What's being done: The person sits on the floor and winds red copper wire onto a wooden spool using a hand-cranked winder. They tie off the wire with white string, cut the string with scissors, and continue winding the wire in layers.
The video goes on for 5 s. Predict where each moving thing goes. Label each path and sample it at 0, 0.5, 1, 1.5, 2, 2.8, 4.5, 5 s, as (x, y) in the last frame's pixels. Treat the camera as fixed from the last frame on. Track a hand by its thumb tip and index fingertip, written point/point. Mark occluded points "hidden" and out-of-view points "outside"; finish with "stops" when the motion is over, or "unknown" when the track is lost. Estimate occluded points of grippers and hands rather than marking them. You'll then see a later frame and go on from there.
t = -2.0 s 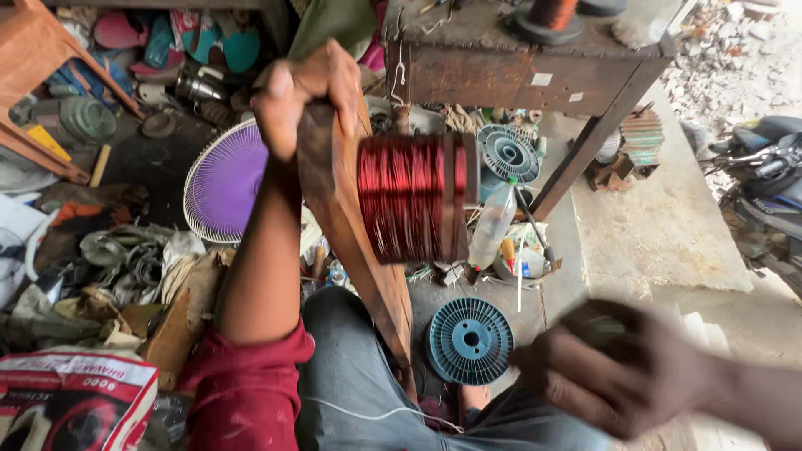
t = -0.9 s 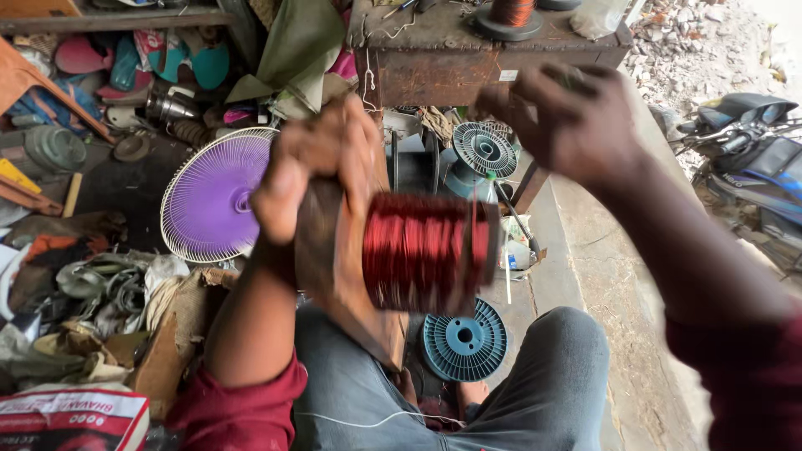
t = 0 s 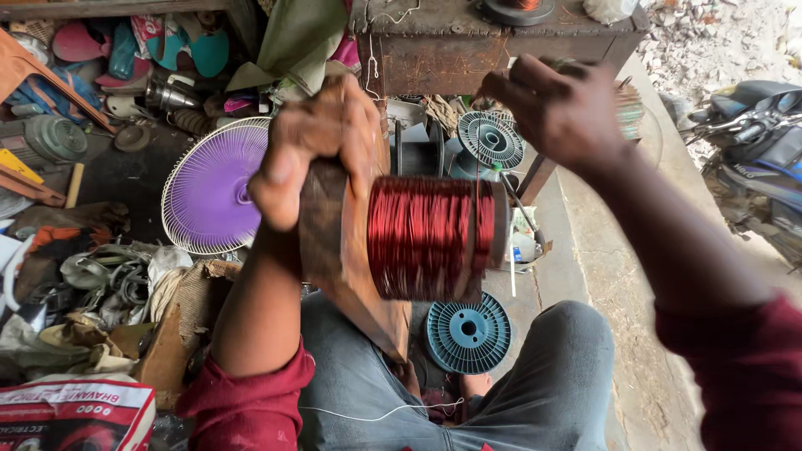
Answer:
wooden winding form with red copper wire coil: (391, 241) (360, 203) (384, 257) (371, 206) (370, 235) (390, 257) (401, 257) (362, 209)
left hand: (271, 160)/(358, 185) (233, 79)/(316, 124) (252, 198)/(339, 217) (257, 72)/(326, 125) (252, 139)/(335, 177) (271, 219)/(352, 226) (265, 230)/(353, 234) (248, 101)/(321, 138)
right hand: (508, 118)/(515, 105) (498, 408)/(481, 385) (495, 174)/(502, 171) (533, 351)/(521, 337) (469, 227)/(470, 229) (504, 169)/(503, 154) (510, 121)/(520, 117) (489, 388)/(476, 388)

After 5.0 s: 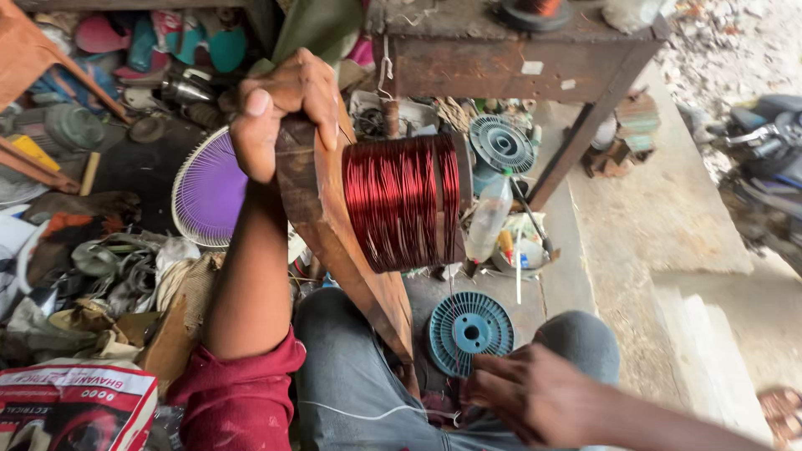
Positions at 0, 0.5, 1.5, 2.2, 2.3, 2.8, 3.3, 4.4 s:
wooden winding form with red copper wire coil: (370, 210) (394, 267) (369, 254) (400, 264) (393, 260) (372, 225) (369, 253) (391, 251)
left hand: (261, 99)/(332, 138) (280, 240)/(351, 245) (252, 193)/(327, 216) (295, 208)/(356, 229) (280, 204)/(348, 225) (263, 107)/(328, 146) (249, 184)/(325, 209) (303, 190)/(352, 205)
right hand: (489, 395)/(477, 394) (494, 206)/(504, 208) (468, 285)/(471, 275) (523, 156)/(500, 151) (467, 233)/(470, 205) (505, 354)/(501, 349) (468, 288)/(476, 283) (548, 109)/(549, 117)

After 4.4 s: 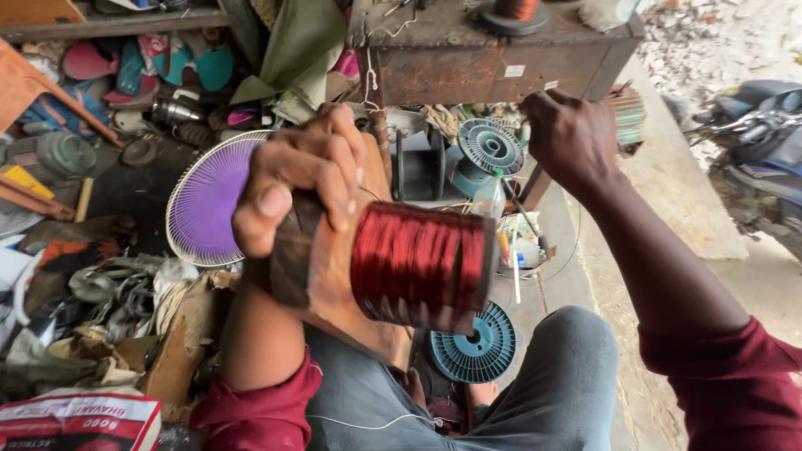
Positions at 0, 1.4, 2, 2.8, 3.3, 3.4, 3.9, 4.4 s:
wooden winding form with red copper wire coil: (380, 263) (331, 268) (352, 268) (334, 264) (339, 269) (341, 266) (337, 274) (331, 275)
left hand: (286, 210)/(340, 219) (377, 322)/(390, 175) (407, 340)/(421, 190) (395, 328)/(400, 180) (403, 338)/(404, 195) (406, 333)/(400, 198) (364, 307)/(346, 196) (379, 327)/(344, 211)
right hand: (531, 111)/(533, 118) (538, 277)/(518, 260) (427, 194)/(419, 184) (434, 210)/(429, 204) (433, 340)/(431, 350) (438, 378)/(435, 390) (474, 293)/(434, 301) (436, 226)/(453, 219)

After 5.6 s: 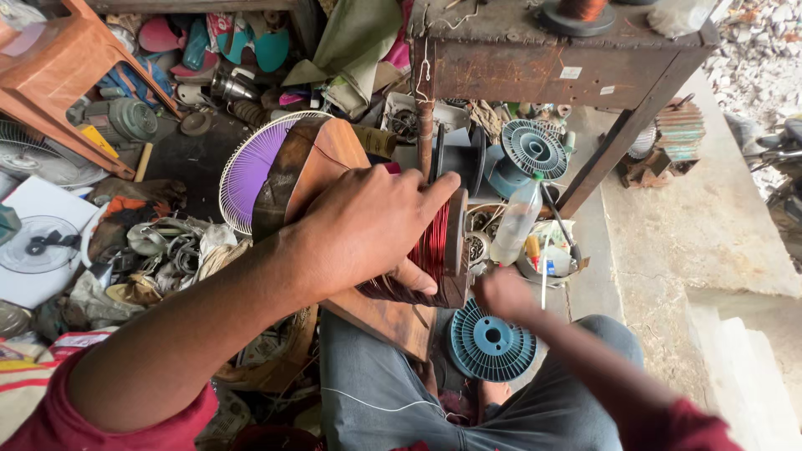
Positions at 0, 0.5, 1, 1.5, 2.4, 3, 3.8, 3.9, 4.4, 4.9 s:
wooden winding form with red copper wire coil: (376, 238) (387, 242) (373, 235) (393, 246) (389, 241) (388, 239) (406, 241) (402, 243) (392, 248) (401, 222)
left hand: (423, 303)/(435, 171) (436, 292)/(417, 190) (419, 297)/(406, 190) (443, 301)/(422, 204) (428, 290)/(408, 190) (433, 308)/(420, 201) (442, 312)/(447, 204) (440, 318)/(441, 208) (421, 351)/(482, 205) (464, 324)/(504, 241)
right hand: (469, 287)/(487, 292) (489, 309)/(480, 299) (474, 286)/(482, 289) (489, 276)/(455, 260) (473, 385)/(457, 367) (492, 213)/(501, 210) (522, 157)/(504, 147) (525, 160)/(507, 144) (483, 286)/(476, 267) (483, 296)/(476, 273)

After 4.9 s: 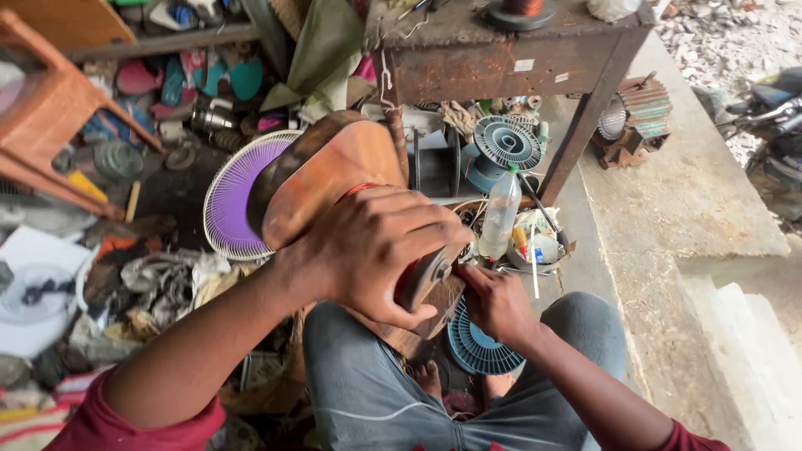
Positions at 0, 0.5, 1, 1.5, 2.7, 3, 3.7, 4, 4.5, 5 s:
wooden winding form with red copper wire coil: (363, 225) (368, 213) (335, 234) (347, 214) (361, 221) (354, 219) (355, 212) (354, 210) (342, 210) (346, 207)
white string: (382, 418) (382, 418) (382, 418) (382, 418) (393, 414) (392, 414) (386, 399) (424, 366) (474, 373) (478, 366)
left hand: (436, 315)/(463, 232) (389, 272)/(360, 247) (406, 292)/(389, 287) (414, 277)/(415, 269) (425, 265)/(424, 250) (418, 266)/(419, 251) (418, 260)/(421, 248) (417, 261)/(419, 249) (409, 258)/(409, 252) (411, 258)/(405, 251)
right hand: (467, 290)/(456, 268) (438, 306)/(435, 293) (419, 327)/(416, 306) (425, 304)/(422, 294) (435, 419)/(425, 400) (425, 407)/(425, 403) (417, 381)/(415, 361) (540, 371)/(515, 333) (624, 387)/(606, 365) (604, 331)/(607, 322)

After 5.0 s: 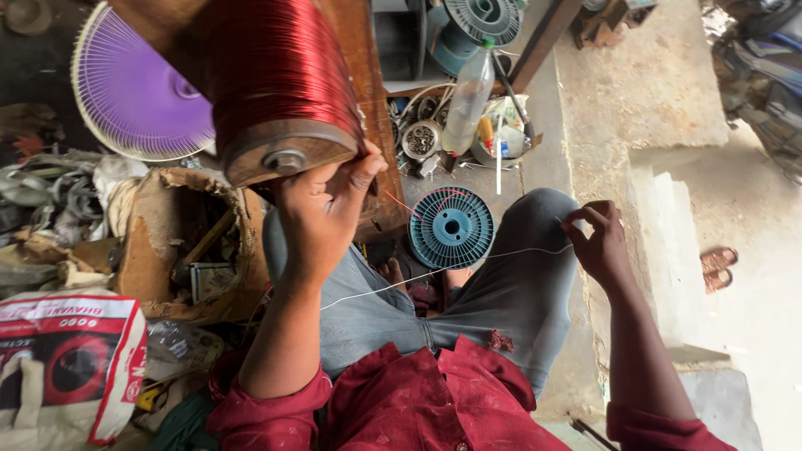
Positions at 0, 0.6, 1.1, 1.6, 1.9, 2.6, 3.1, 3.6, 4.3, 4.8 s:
white string: (445, 268) (362, 274) (373, 268) (382, 268) (381, 267) (383, 277) (389, 269) (384, 264) (394, 251) (388, 265)
left hand: (381, 161)/(372, 152) (375, 184)/(365, 174) (380, 183)/(344, 168) (379, 185)/(365, 174) (362, 194)/(359, 186) (377, 205)/(377, 202) (361, 187)/(352, 177) (357, 177)/(351, 159) (333, 181)/(342, 162) (347, 198)/(353, 193)
right hand: (564, 226)/(568, 218) (386, 155)/(394, 150) (382, 171)/(371, 167) (384, 171)/(379, 164) (379, 177)/(375, 168) (379, 200)/(376, 183) (389, 165)/(391, 170) (382, 169)/(378, 156) (406, 189)/(410, 185) (404, 210)/(398, 209)

